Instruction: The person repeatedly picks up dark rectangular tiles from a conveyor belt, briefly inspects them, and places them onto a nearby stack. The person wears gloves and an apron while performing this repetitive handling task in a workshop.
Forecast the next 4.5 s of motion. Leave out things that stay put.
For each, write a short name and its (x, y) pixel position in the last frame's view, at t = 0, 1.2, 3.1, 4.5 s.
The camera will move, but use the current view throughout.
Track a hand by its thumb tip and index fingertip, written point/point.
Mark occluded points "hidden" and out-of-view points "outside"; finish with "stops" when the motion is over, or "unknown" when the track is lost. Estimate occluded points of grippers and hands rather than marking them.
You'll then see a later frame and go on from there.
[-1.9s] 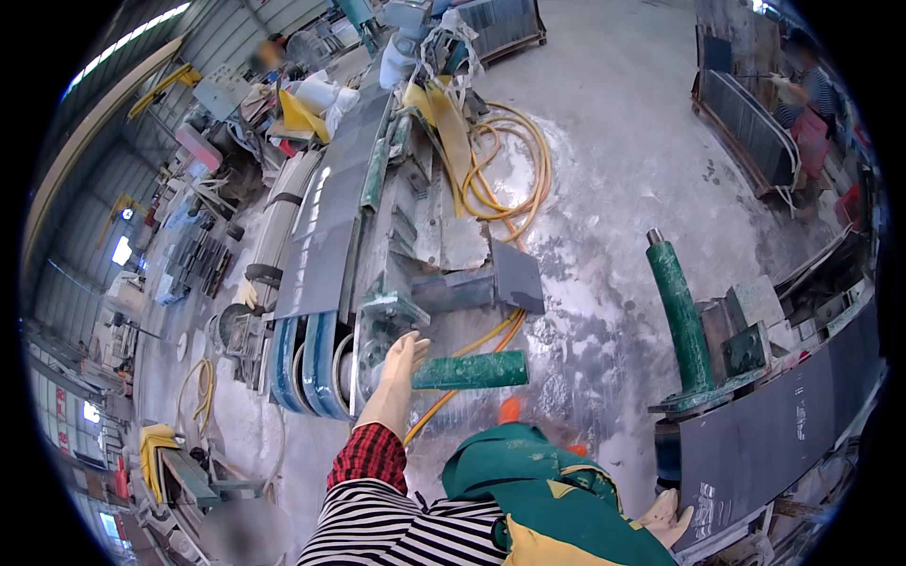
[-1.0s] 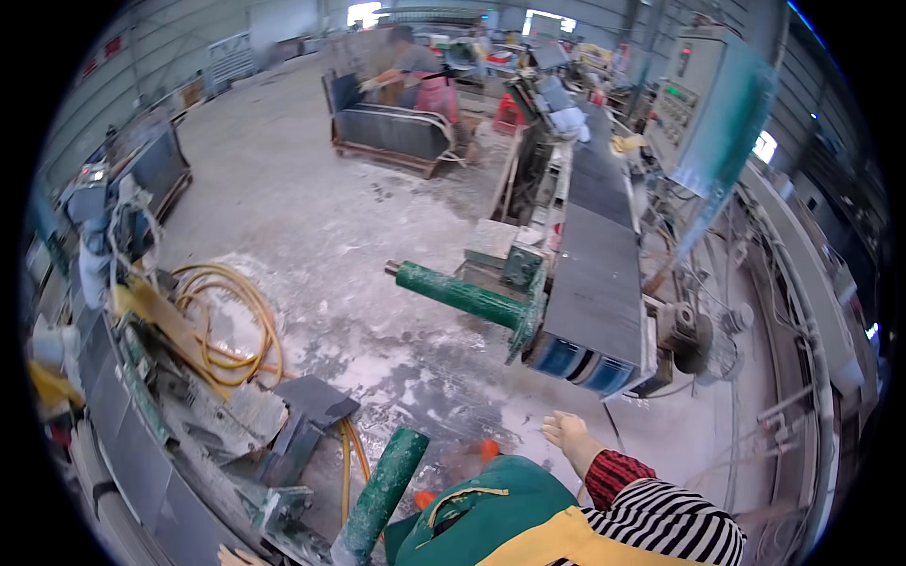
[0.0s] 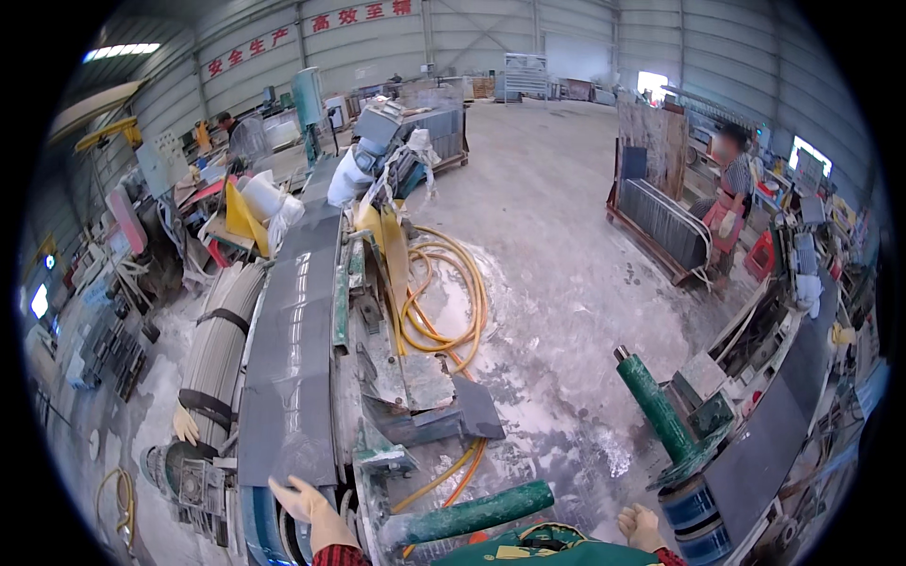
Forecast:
dark gray square tile: (287, 429) (287, 429) (287, 429) (269, 452)
left hand: (293, 476)/(274, 474) (301, 498)/(292, 483) (286, 488)/(290, 483) (257, 474)/(262, 462)
right hand: (638, 506)/(633, 507) (623, 545)/(615, 544) (616, 526)/(612, 525) (623, 508)/(621, 504)

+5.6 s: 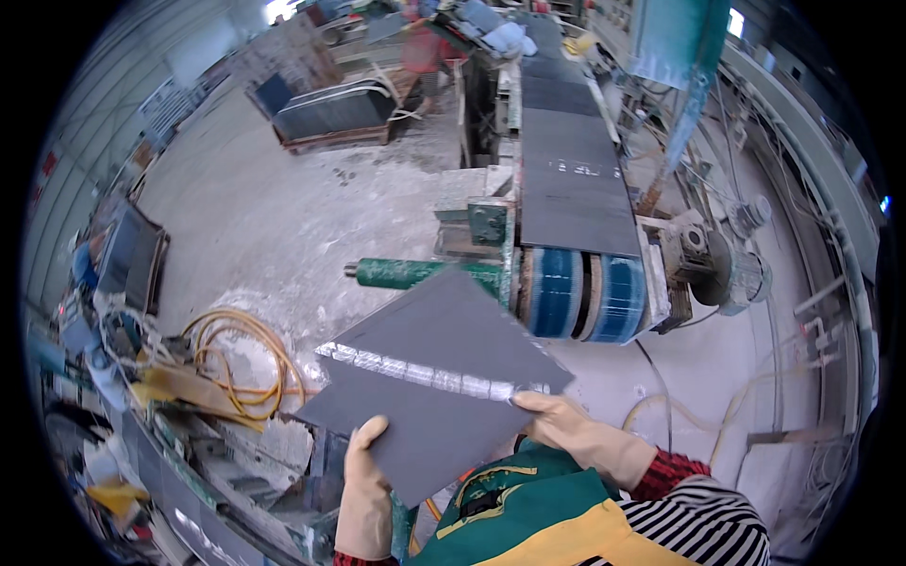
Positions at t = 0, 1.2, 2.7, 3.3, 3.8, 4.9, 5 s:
dark gray square tile: (432, 382) (578, 311) (578, 289) (582, 284) (579, 283) (582, 275) (581, 272)
left hand: (383, 426)/(391, 411) (523, 299)/(526, 307) (551, 260)/(561, 230) (547, 255)/(559, 229) (540, 246)/(557, 225) (546, 239)/(564, 219) (547, 240)/(564, 220)
right hand: (519, 399)/(500, 395) (612, 370)/(603, 364) (620, 360)/(622, 354) (562, 354)/(559, 350) (550, 336)/(555, 347) (405, 410)/(423, 421) (391, 418)/(407, 429)

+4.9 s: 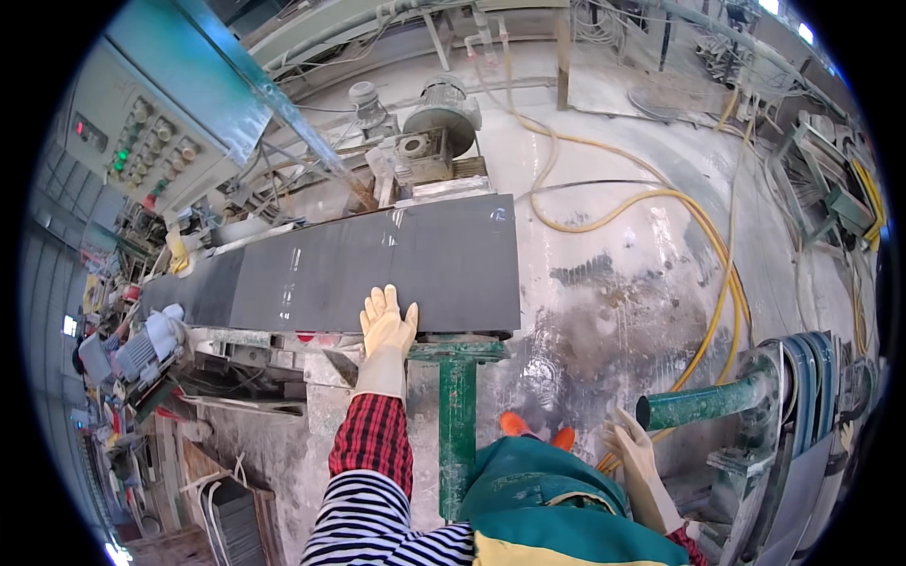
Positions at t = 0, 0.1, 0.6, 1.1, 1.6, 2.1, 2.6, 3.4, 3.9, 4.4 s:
dark gray square tile: (796, 495) (796, 495) (796, 495) (796, 495) (796, 495) (800, 470) (820, 480) outside outside (583, 530)
left hand: (412, 307)/(388, 287) (412, 307)/(388, 287) (406, 305)/(382, 287) (489, 253)/(477, 224) (787, 421)/(791, 399) (810, 432)/(812, 410) (841, 441)/(830, 446) (792, 549)/(801, 538) (610, 550)/(613, 556) (589, 508)/(590, 516)
right hand: (618, 428)/(621, 411) (628, 440)/(631, 424) (645, 449)/(648, 436) (650, 464)/(650, 452) (684, 524)/(685, 513) outside outside outside outside/(521, 562) (510, 532)/(508, 523)

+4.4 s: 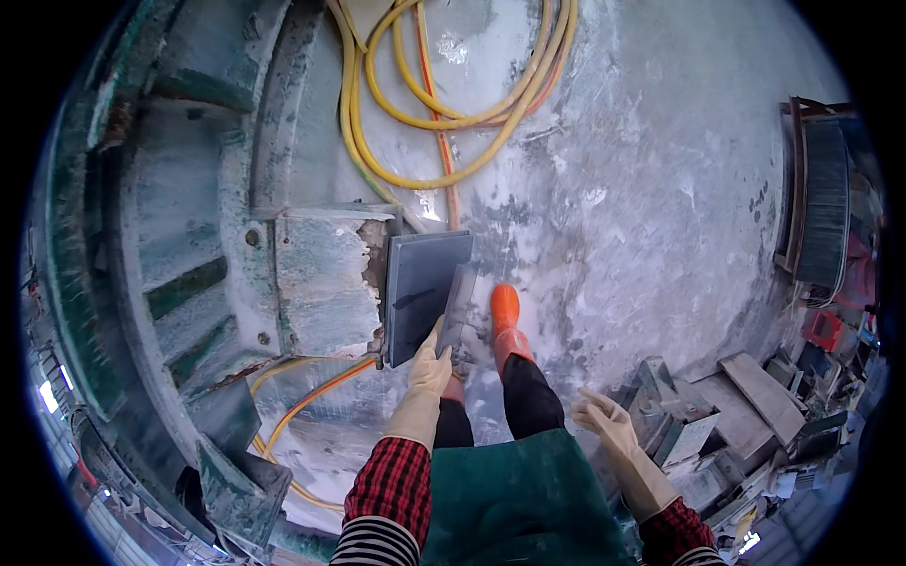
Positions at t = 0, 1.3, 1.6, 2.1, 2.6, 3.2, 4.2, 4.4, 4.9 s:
dark gray square tile: (456, 308) (430, 303) (430, 303) hidden hidden hidden hidden hidden hidden
left hand: (448, 347)/(442, 318) (408, 363)/(397, 339) (412, 370)/(404, 353) (648, 199)/(627, 189) (834, 210)/(828, 199) (850, 285)/(846, 280) (850, 302)/(846, 300) stops
right hand: (590, 406)/(584, 392) (591, 413)/(585, 399) (604, 403)/(598, 390) (753, 330)/(747, 316) (667, 417)/(662, 410) (829, 346)/(826, 341) (807, 372)/(804, 370) (794, 380)/(791, 377) (824, 360)/(822, 358)

